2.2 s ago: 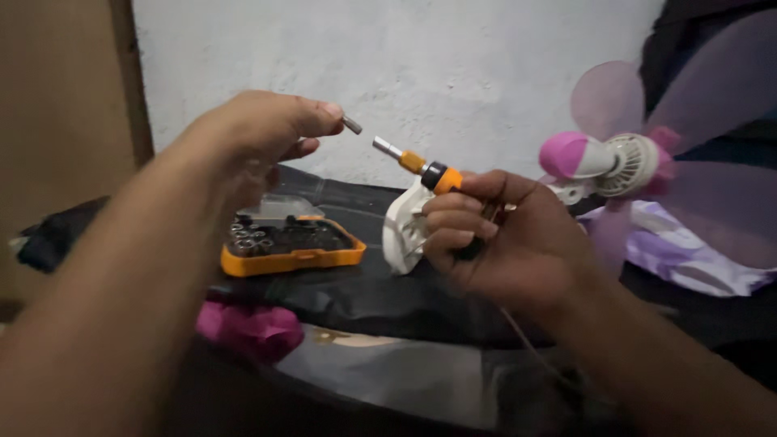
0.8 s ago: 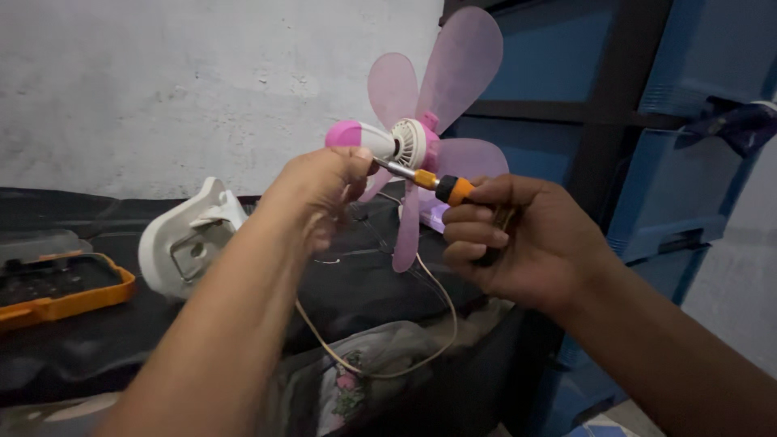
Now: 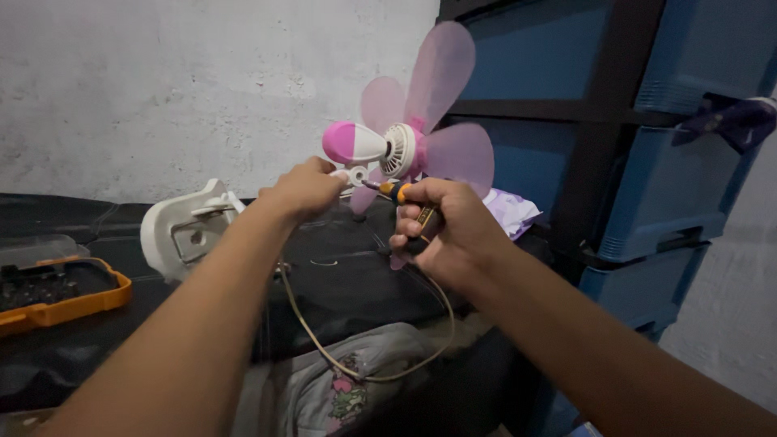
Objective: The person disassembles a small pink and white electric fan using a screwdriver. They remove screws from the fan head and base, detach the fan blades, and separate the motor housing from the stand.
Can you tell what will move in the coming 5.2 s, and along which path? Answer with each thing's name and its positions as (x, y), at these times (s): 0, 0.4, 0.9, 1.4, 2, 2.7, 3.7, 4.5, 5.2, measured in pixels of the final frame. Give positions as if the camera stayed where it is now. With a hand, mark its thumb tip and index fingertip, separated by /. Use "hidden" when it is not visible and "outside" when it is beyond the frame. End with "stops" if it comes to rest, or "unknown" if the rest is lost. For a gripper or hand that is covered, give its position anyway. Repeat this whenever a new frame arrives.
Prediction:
orange and black screwdriver: (403, 193) (401, 197) (392, 193) (388, 196) (383, 197) (393, 201) (389, 192) (386, 189) (383, 198)
left hand: (347, 176)/(329, 174) (350, 186)/(347, 171) (350, 188)/(348, 173) (349, 190)/(348, 175) (348, 189)/(328, 169) (389, 175)/(394, 206) (339, 140)/(361, 161) (338, 138)/(363, 162) (339, 138)/(362, 168)
right hand: (410, 188)/(411, 192) (406, 191)/(405, 196) (395, 191)/(397, 192) (385, 217)/(394, 202) (376, 217)/(388, 198) (389, 219)/(394, 196) (384, 200)/(396, 192) (389, 209)/(390, 188) (395, 220)/(395, 203)

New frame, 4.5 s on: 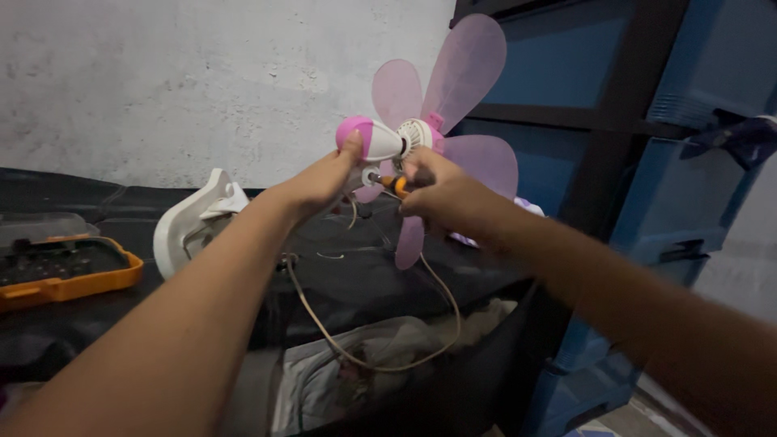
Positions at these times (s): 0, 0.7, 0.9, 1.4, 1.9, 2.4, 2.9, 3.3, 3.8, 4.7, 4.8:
orange and black screwdriver: (403, 187) (399, 196) (409, 186) (395, 200) (412, 202) (407, 199) (410, 197) (408, 200) (407, 192) (404, 203) (407, 202)
right hand: (405, 206)/(406, 186) (410, 217)/(410, 201) (408, 200)/(415, 188) (400, 220)/(401, 199) (428, 185)/(427, 195) (414, 179)/(417, 183) (419, 176)/(414, 183) (420, 182)/(419, 190) (406, 211)/(411, 190) (418, 171)/(404, 192) (425, 179)/(400, 194)

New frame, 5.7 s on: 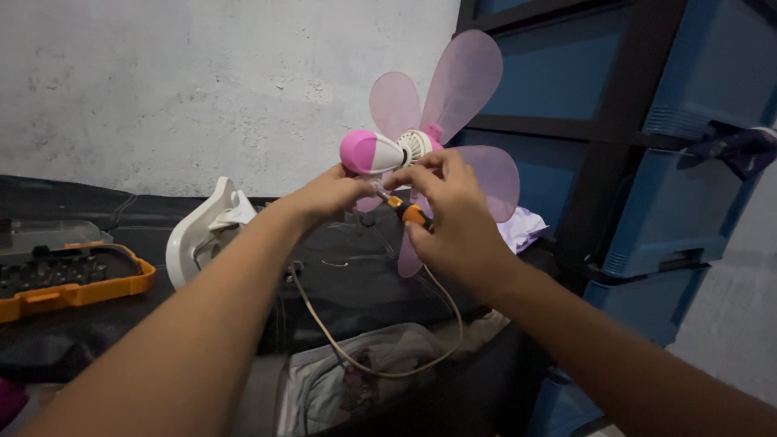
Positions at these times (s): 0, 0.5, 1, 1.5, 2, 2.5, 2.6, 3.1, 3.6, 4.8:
pink and white clip fan: (403, 157) (405, 159) (404, 157) (401, 157) (387, 215) (385, 224) (390, 217) (393, 206) (404, 167) (400, 132)
orange and black screwdriver: (413, 216) (410, 223) (409, 213) (408, 253) (332, 300) (326, 313) (328, 297) (328, 282) (350, 271) (360, 254)
small metal screwdriver bit: (379, 191) (378, 190) (376, 189) (370, 250) hidden hidden hidden hidden (344, 249) hidden
left hand: (374, 189)/(377, 176) (371, 194)/(368, 179) (371, 191)/(369, 175) (373, 189)/(356, 166) (372, 210)/(352, 188) (380, 225)/(357, 178) (387, 222)/(362, 172) (405, 191)/(391, 151) (389, 168)/(350, 133) (409, 179)/(394, 119)
right hand: (412, 223)/(390, 184) (433, 196)/(446, 163) (413, 239)/(398, 221) (406, 265)/(397, 252) (401, 308)/(390, 259) (336, 311)/(326, 284) (333, 312)/(324, 284) (325, 282)/(323, 266) (350, 263)/(358, 243) (432, 129)/(419, 160)

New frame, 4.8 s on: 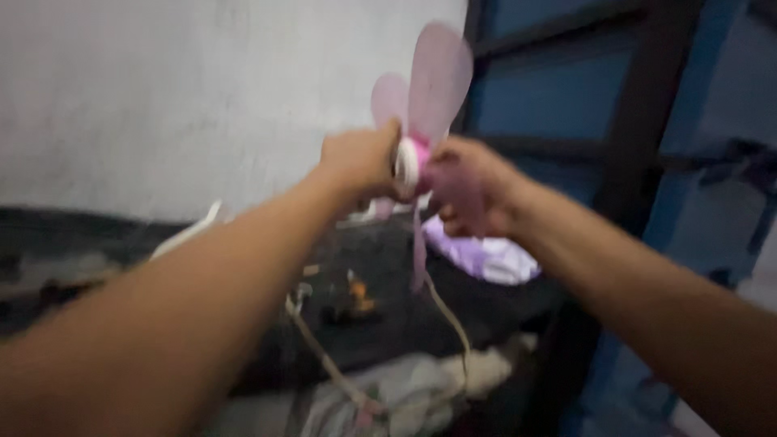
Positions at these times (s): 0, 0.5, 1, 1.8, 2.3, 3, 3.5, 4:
pink and white clip fan: (398, 164) (385, 180) (395, 191) (392, 162) (375, 122) (414, 198) (420, 209) (414, 205)
left hand: (409, 211)/(392, 150) (396, 220)/(392, 155) (395, 222)/(397, 161) (384, 107)/(425, 141) (392, 83)/(413, 98) (432, 180)/(420, 192) (433, 193)/(417, 203) (441, 185)/(425, 190)
right hand: (431, 161)/(419, 192) (416, 173)/(410, 203) (422, 203)/(405, 220) (426, 196)/(424, 196) (427, 184)/(420, 173) (458, 217)/(429, 244) (454, 243)/(433, 256) (454, 238)/(447, 248)

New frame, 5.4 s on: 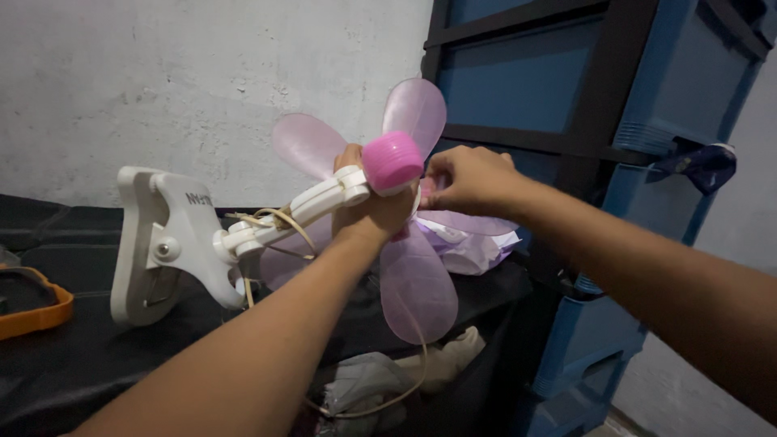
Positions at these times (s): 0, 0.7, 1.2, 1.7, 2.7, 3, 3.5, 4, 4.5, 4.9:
pink and white clip fan: (382, 194) (382, 193) (384, 191) (386, 192) (352, 109) (365, 124) (383, 141) (372, 150) (366, 167) (398, 228)
left hand: (416, 173)/(389, 172) (415, 172)/(399, 168) (417, 173)/(398, 172) (428, 179)/(412, 172) (375, 78)/(398, 100) (400, 141)/(397, 86) (398, 127)/(416, 132) (355, 87)/(360, 122) (380, 126)/(366, 113) (423, 273)/(432, 258)
right hand: (416, 211)/(434, 189) (430, 200)/(426, 192) (428, 214)/(421, 189) (425, 202)/(424, 195) (465, 73)/(415, 102) (459, 118)/(457, 115) (424, 163)/(441, 139) (406, 153)/(428, 141) (394, 183)/(417, 172) (439, 256)/(423, 259)

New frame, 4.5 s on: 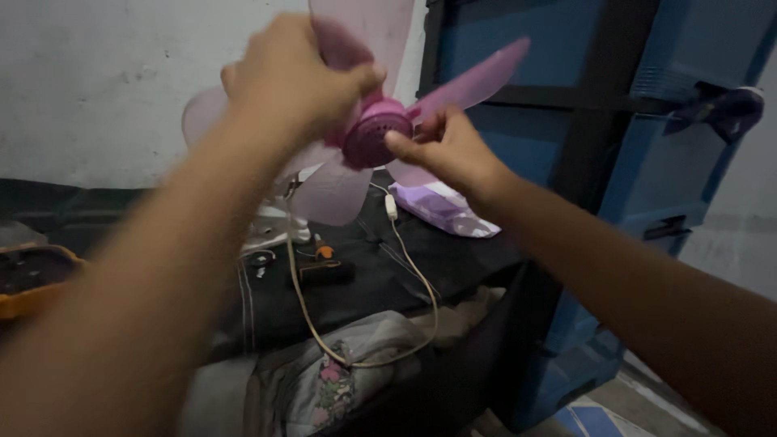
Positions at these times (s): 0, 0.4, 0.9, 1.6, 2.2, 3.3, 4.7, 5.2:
pink and white clip fan: (362, 127) (397, 185) (412, 210) (368, 39) (284, 31) (295, 22) (271, 33) (336, 73)
left hand: (373, 82)/(359, 71) (421, 226)/(429, 210) (408, 268)/(416, 221) (380, 96)/(371, 74) outside (312, 98)/(262, 40) (282, 83)/outside (340, 100)/(355, 20)
right hand: (391, 142)/(414, 132) (438, 213)/(424, 219) (458, 235)/(429, 251) (420, 71)/(402, 71) (347, 64)/(337, 43) (355, 24)/(349, 81) (364, 53)/(349, 99) (375, 57)/(339, 106)

